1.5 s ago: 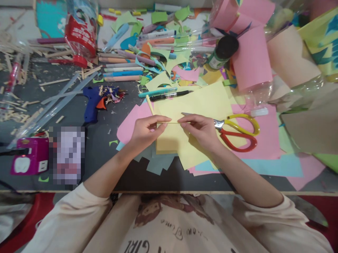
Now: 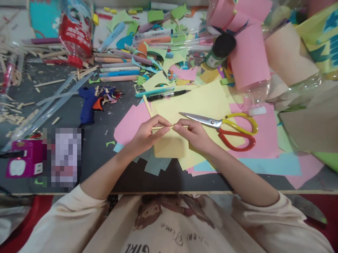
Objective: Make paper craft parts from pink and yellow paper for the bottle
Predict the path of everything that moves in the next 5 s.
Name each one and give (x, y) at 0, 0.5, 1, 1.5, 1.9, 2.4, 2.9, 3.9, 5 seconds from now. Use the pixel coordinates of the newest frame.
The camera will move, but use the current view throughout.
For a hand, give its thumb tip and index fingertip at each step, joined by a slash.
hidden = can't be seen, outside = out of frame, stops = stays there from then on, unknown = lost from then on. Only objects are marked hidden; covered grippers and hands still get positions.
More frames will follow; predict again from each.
left hand: (171, 127)/(170, 128) (173, 128)/(172, 127) (174, 131)/(173, 131) (174, 129)/(173, 131) (174, 130)/(173, 130) (173, 131)/(172, 132) (173, 129)/(172, 130) (170, 125)/(168, 128) (168, 124)/(169, 120)
right hand: (171, 125)/(177, 136) (170, 126)/(175, 136) (170, 128)/(176, 138) (171, 128)/(177, 138) (170, 129)/(175, 136) (169, 129)/(174, 136) (171, 129)/(176, 137) (172, 126)/(176, 131) (172, 125)/(175, 129)

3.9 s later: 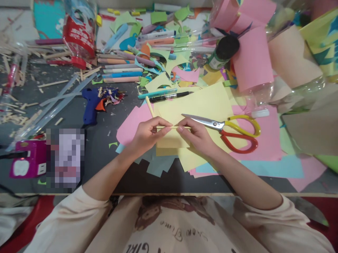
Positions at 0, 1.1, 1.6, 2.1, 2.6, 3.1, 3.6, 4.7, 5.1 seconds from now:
yellow paper piece rolled into a tube: (173, 130) (174, 128) (174, 129) (172, 128) (167, 129) (171, 131) (172, 134) (182, 126) (188, 122)
left hand: (173, 127)/(171, 130) (171, 126)/(172, 121) (172, 126)/(172, 119) (172, 127)/(169, 116) (176, 140)/(171, 110) (180, 145)/(175, 111) (181, 154)/(181, 113) (131, 100)/(128, 112) (108, 107)/(91, 103)
right hand: (175, 127)/(179, 133) (175, 127)/(178, 130) (175, 128)/(176, 131) (175, 128)/(175, 128) (169, 137)/(173, 134) (170, 137)/(175, 133) (172, 136)/(174, 134) (178, 128)/(187, 127) (184, 121)/(193, 123)

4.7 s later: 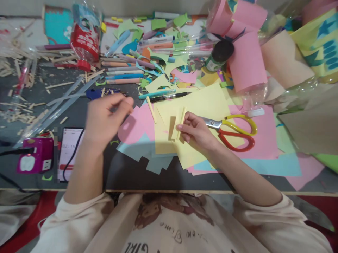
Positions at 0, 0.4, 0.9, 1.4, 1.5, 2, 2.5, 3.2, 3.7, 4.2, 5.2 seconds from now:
yellow paper piece rolled into a tube: (180, 124) (186, 121) (189, 116) (190, 115) (189, 115) (189, 115) (186, 119) (180, 124) (178, 125) (177, 125) (179, 123)
blue hot glue gun: (96, 95) (99, 97) (133, 99) (146, 112) (147, 112) (148, 114) (147, 112) (142, 107) (138, 104) (136, 103) (100, 99)
left hand: (131, 100)/(129, 111) (110, 107)/(94, 104) (141, 118)/(129, 105) (145, 125)/(141, 119) (145, 125)/(141, 120) (147, 124)/(143, 123) (142, 124)/(141, 119) (140, 120)/(138, 116) (138, 119)/(136, 113) (137, 117)/(134, 113) (149, 108)/(150, 108)
right hand: (176, 126)/(185, 126) (182, 119)/(191, 121) (185, 115)/(193, 118) (187, 116)/(194, 118) (187, 116)/(194, 118) (185, 115)/(193, 118) (181, 119)/(190, 122) (174, 129)/(185, 127) (173, 132)/(183, 130) (171, 134)/(182, 130) (173, 129)/(183, 127)

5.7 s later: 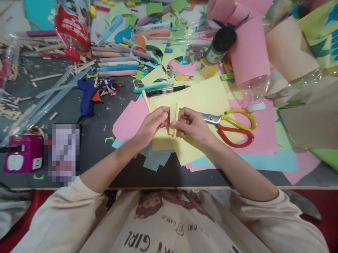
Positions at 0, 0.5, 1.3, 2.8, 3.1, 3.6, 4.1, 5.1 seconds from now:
left hand: (170, 113)/(176, 115) (169, 113)/(175, 117) (167, 111)/(173, 118) (164, 125)/(161, 124) (170, 123)/(172, 120) (171, 122)/(172, 120) (169, 120)/(170, 116) (169, 120)/(168, 106)
right hand: (166, 124)/(178, 122) (165, 125)/(179, 122) (166, 123)/(175, 122) (172, 123)/(175, 123) (172, 122)/(174, 124) (171, 121)/(174, 124) (173, 118)/(176, 122) (173, 119)/(175, 121)

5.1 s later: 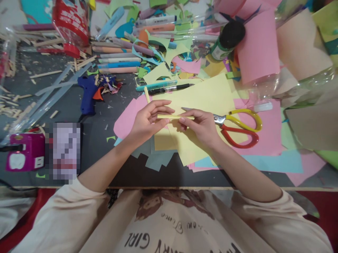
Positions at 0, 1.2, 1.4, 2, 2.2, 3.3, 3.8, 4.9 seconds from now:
yellow paper piece rolled into a tube: (176, 117) (174, 116) (174, 116) (175, 117) (176, 118) (176, 120) (176, 116) (190, 119)
left hand: (173, 120)/(171, 105) (170, 117)/(166, 100) (170, 116)/(165, 98) (172, 119)/(173, 117) (172, 119)/(173, 117) (172, 119)/(174, 120) (171, 119)/(175, 116) (160, 112)/(166, 113)
right hand: (177, 119)/(179, 121) (181, 116)/(182, 121) (180, 116)/(179, 115) (180, 118)/(180, 123) (180, 117)/(180, 125) (176, 120)/(178, 126) (185, 110)/(184, 111) (194, 103)/(187, 113)

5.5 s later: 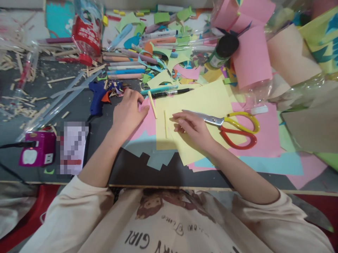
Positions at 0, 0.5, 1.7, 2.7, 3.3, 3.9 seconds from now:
blue hot glue gun: (99, 93) (99, 93) (98, 74) (145, 98) (144, 98) (141, 93)
large pink arch-shaped paper: (148, 118) (144, 108) (207, 95) (206, 94) (205, 94) (202, 95)
left hand: (146, 108)/(142, 105) (143, 90)/(130, 98) (112, 89)/(101, 86) (145, 112)/(137, 99) (143, 112)/(136, 99) (138, 109)/(132, 94)
right hand: (177, 119)/(171, 119) (179, 122)/(176, 132) (190, 104)/(193, 116) (193, 100)/(192, 117) (192, 101)/(192, 118) (188, 105)/(191, 120)

